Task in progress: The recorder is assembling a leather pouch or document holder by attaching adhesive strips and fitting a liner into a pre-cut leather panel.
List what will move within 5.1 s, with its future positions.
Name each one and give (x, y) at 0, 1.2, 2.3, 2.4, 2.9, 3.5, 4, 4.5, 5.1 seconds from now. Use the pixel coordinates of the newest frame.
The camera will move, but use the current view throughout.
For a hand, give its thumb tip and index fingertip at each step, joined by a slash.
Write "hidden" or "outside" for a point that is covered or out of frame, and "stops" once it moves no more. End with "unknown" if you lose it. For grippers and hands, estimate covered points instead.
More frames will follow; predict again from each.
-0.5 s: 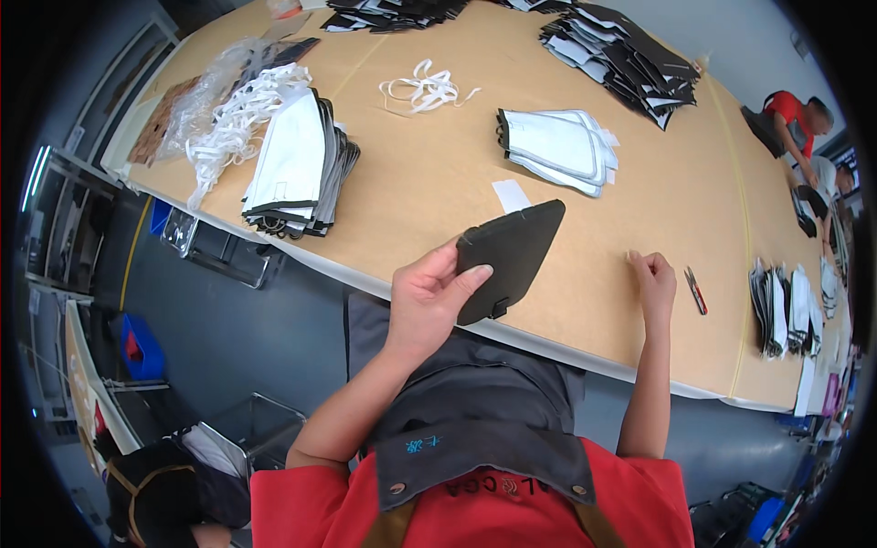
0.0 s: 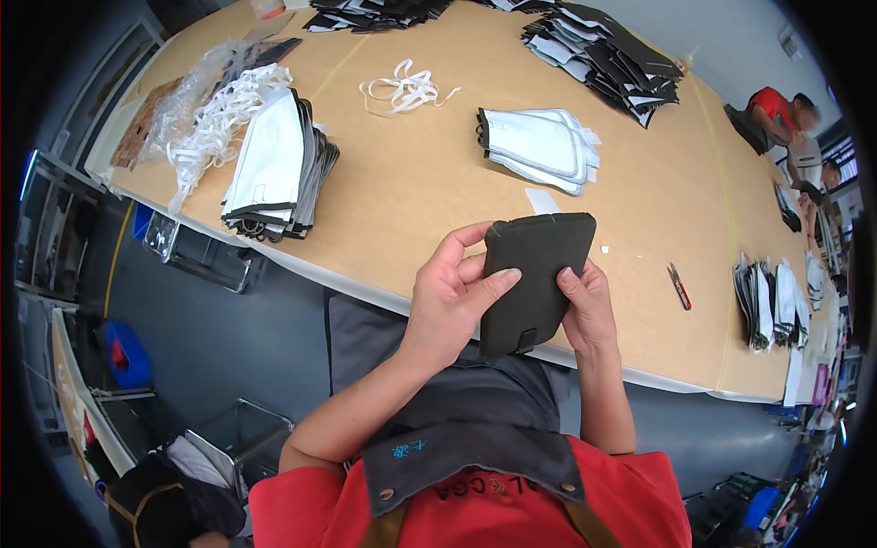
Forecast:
black leather panel with white liner: (533, 281) (489, 351) (484, 334) (483, 334) (481, 340) (478, 338) (470, 336) (479, 336) (470, 330)
left hand: (512, 274)/(496, 227) (496, 306)/(501, 270) (481, 350)/(465, 324) (481, 346)/(469, 323) (476, 353)/(477, 335) (472, 355)/(475, 339) (470, 353)/(466, 337) (464, 352)/(455, 335) (461, 350)/(452, 334)
right hand: (560, 268)/(548, 247) (484, 313)/(415, 343) (487, 346)/(492, 325) (487, 348)/(493, 330) (488, 352)/(492, 344) (486, 351)/(486, 342) (482, 348)/(484, 336) (493, 342)/(492, 323) (487, 349)/(479, 340)

